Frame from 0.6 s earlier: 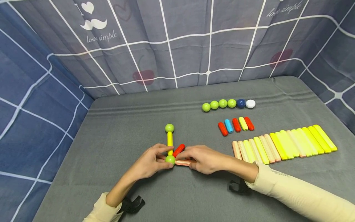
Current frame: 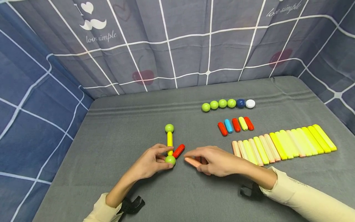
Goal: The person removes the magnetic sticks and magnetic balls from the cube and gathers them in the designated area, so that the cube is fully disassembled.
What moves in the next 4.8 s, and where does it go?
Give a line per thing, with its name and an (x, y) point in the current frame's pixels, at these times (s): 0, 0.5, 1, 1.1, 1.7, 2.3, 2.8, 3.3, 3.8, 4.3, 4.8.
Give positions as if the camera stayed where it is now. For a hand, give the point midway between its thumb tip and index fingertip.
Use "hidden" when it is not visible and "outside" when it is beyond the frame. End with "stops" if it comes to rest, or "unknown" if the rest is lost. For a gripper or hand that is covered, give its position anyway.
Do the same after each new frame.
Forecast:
long peach magnetic stick: (196, 163) (227, 153) (233, 155) (233, 155) (233, 154) stops
short red magnetic stick: (179, 151) (179, 151) (179, 151) (179, 151) (179, 151) (179, 151) (181, 153) (183, 156) (189, 149) (209, 132) (217, 130)
right hand: (189, 166) (220, 151) (227, 150) (227, 149) (211, 147) (178, 154) (180, 156) (178, 162) (185, 152) (206, 133) (214, 129)

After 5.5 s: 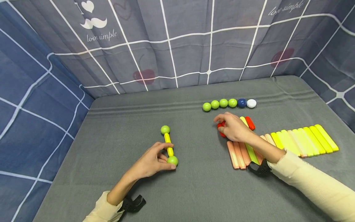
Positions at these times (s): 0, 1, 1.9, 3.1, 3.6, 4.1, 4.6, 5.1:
long yellow magnetic stick: (169, 144) (175, 147) (182, 156) stops
green magnetic ball: (172, 161) (188, 159) (201, 156) (199, 112) stops
green magnetic ball: (165, 130) (163, 136) (164, 156) stops
right hand: (216, 126) (185, 162) (196, 159) (196, 111) (197, 108) (195, 109) (184, 154) (182, 159)

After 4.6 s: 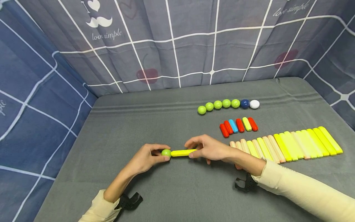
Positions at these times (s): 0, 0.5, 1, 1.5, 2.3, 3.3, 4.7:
long yellow magnetic stick: (184, 153) (184, 155) (203, 149) (218, 155) (230, 157) stops
green magnetic ball: (166, 154) (166, 154) (166, 154) (167, 154) (167, 154) (177, 135) (193, 111)
left hand: (168, 156) (168, 156) (168, 156) (168, 156) (169, 157) (177, 135) (193, 110)
right hand: (186, 153) (184, 158) (199, 149) (212, 154) (222, 157) (227, 156) (227, 156)

